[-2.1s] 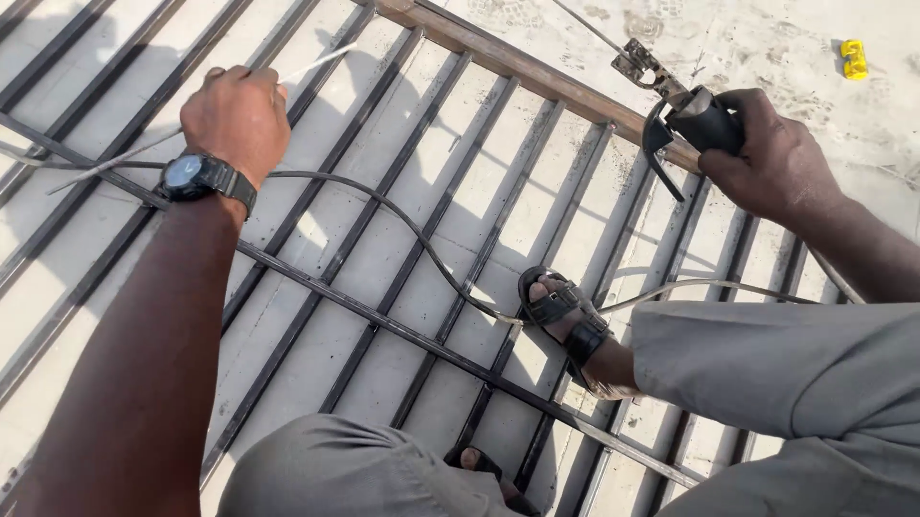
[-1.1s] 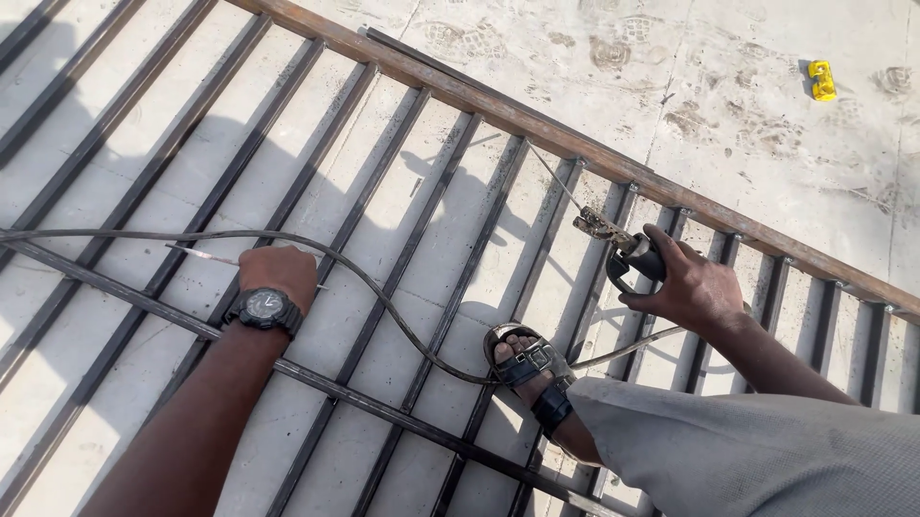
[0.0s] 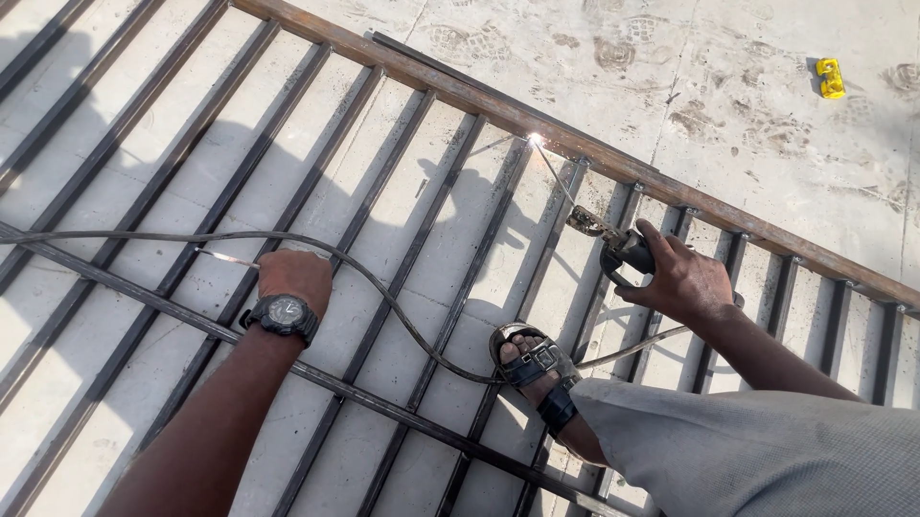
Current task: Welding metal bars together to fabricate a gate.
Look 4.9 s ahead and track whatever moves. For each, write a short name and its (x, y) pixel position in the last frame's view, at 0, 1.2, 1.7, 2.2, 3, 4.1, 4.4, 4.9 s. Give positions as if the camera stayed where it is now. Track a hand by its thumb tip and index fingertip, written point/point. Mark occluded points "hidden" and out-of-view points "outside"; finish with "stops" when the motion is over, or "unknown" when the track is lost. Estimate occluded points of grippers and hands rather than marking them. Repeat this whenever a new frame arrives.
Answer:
black welding electrode holder with electrode: (624, 246) (630, 244) (630, 245) (637, 233) (565, 227) (571, 224) stops
thin grey spare welding rod: (264, 267) (262, 271) (260, 272) (259, 273) (257, 285) stops
left hand: (310, 285)/(305, 289) (309, 289)/(304, 289) (307, 290)/(303, 292) (307, 289)/(302, 291) (305, 298)/(305, 299) stops
right hand: (623, 297)/(641, 222) (623, 293)/(646, 220) (624, 294)/(646, 221) (629, 283)/(656, 212) (567, 267)/(583, 222) (571, 265)/(589, 224) stops

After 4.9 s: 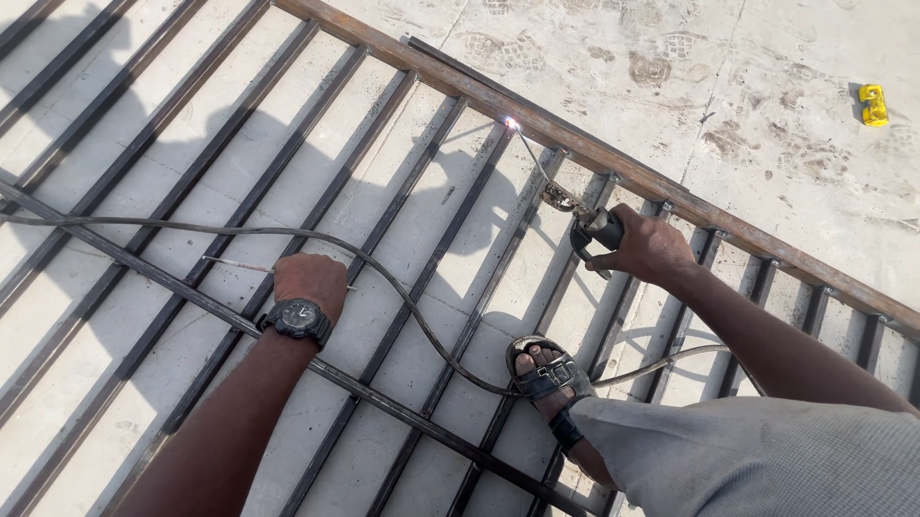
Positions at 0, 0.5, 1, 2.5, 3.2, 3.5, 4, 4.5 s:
black welding electrode holder with electrode: (597, 224) (598, 222) (593, 231) (611, 168) (542, 197) stops
thin grey spare welding rod: (279, 273) (279, 272) (279, 275) (280, 278) (306, 292) stops
left hand: (324, 291)/(321, 291) (324, 290)/(323, 291) (322, 292)/(322, 292) (324, 295)/(325, 296) (336, 309)/(335, 305) stops
right hand: (589, 267)/(614, 224) (590, 265)/(619, 220) (589, 271)/(608, 227) (622, 204)/(632, 164) (558, 219)/(556, 184) stops

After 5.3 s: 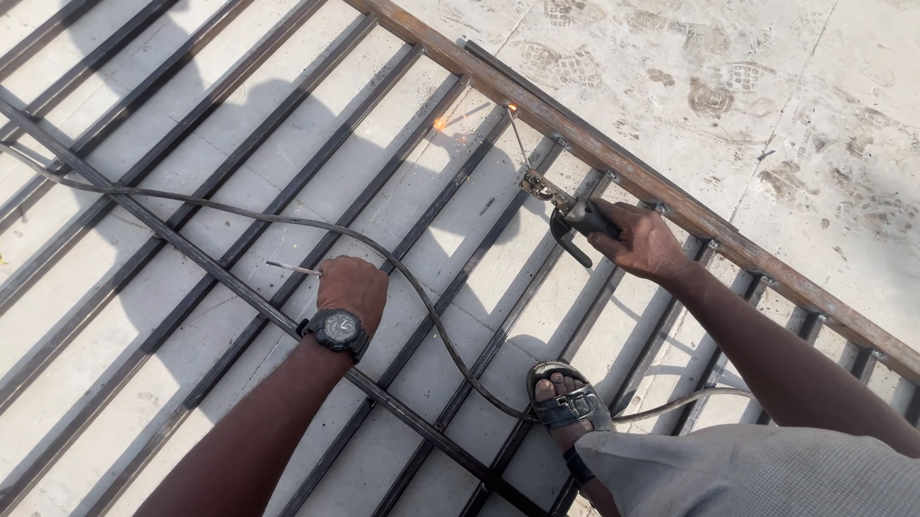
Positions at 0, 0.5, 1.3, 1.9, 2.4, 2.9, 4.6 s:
black welding electrode holder with electrode: (575, 213) (576, 208) (582, 212) (572, 225) (531, 246) (442, 191) (474, 135)
thin grey spare welding rod: (326, 276) (326, 276) (329, 274) (335, 271) (273, 248) (270, 266) hidden
left hand: (357, 300)/(355, 292) (356, 300)/(355, 292) (358, 301)/(354, 291) (365, 293)/(361, 288) (321, 247)/(321, 248) (297, 233)/(297, 228) unknown
right hand: (591, 235)/(594, 201) (592, 234)/(597, 200) (597, 236)/(602, 202) (590, 253)/(592, 209) (552, 281)/(557, 226) (466, 242)/(466, 162) (493, 146)/(485, 118)

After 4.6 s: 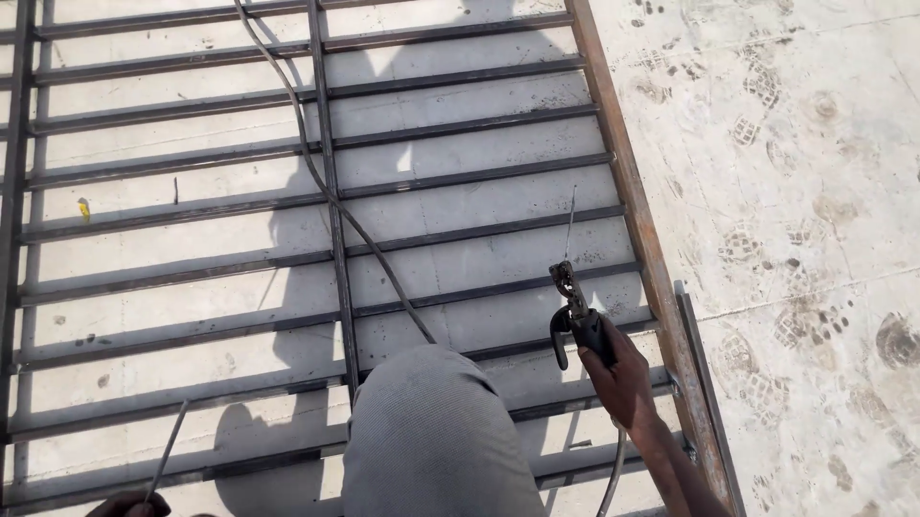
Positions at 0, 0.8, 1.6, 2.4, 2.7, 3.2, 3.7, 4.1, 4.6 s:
black welding electrode holder with electrode: (582, 322) (532, 350) (470, 334) (542, 253) (544, 250) (547, 251) (546, 251) (534, 247) (531, 242)
thin grey spare welding rod: hidden (293, 253) (336, 172) (342, 107) (343, 101) (356, 109) stops
right hand: (587, 349)/(604, 316) (531, 391)/(557, 343) (463, 382)/(499, 336) (534, 275)/(568, 253) (536, 273)/(566, 251) (538, 272)/(569, 255) (537, 271)/(566, 253) (524, 271)/(555, 248) (519, 263)/(551, 244)

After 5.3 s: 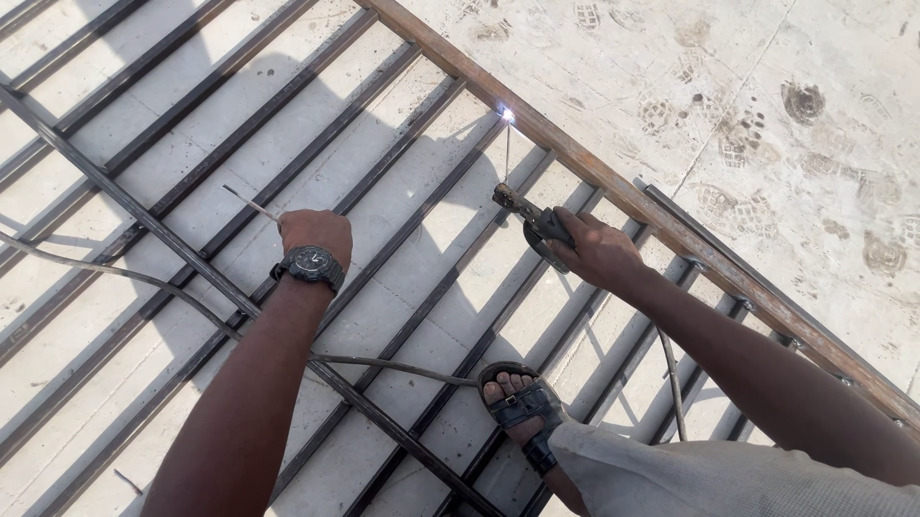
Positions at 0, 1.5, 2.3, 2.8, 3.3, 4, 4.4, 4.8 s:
black welding electrode holder with electrode: (540, 221) (572, 254) (593, 261) stops
right hand: (549, 246)/(557, 208) (589, 281)/(595, 241) (603, 286)/(611, 246) stops

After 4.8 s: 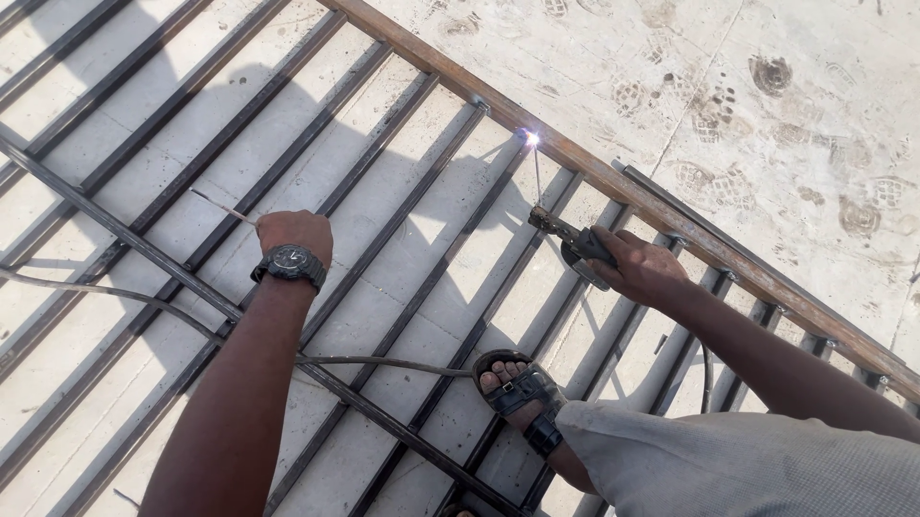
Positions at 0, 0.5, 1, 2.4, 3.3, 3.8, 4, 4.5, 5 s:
black welding electrode holder with electrode: (579, 241) (587, 251) (622, 278) (623, 267) (621, 267) (621, 265) (621, 266) (636, 284) (661, 293)
thin grey spare welding rod: (264, 228) (261, 225) (247, 223) (244, 226) (245, 228) (246, 228) (246, 228) (229, 229) (220, 232)
left hand: (310, 241)/(309, 244) (307, 235)/(307, 240) (298, 235)/(296, 241) (294, 237)/(292, 243) (295, 241)/(292, 245) (296, 239)/(293, 245) (295, 240)/(293, 246) (287, 235)/(287, 245) (280, 238)/(280, 248)
right hand: (592, 266)/(595, 227) (606, 279)/(607, 238) (638, 306)/(646, 266) (636, 294)/(643, 257) (635, 293)/(642, 255) (636, 293)/(640, 254) (635, 293)/(641, 253) (652, 312)/(657, 271) (675, 322)/(684, 284)

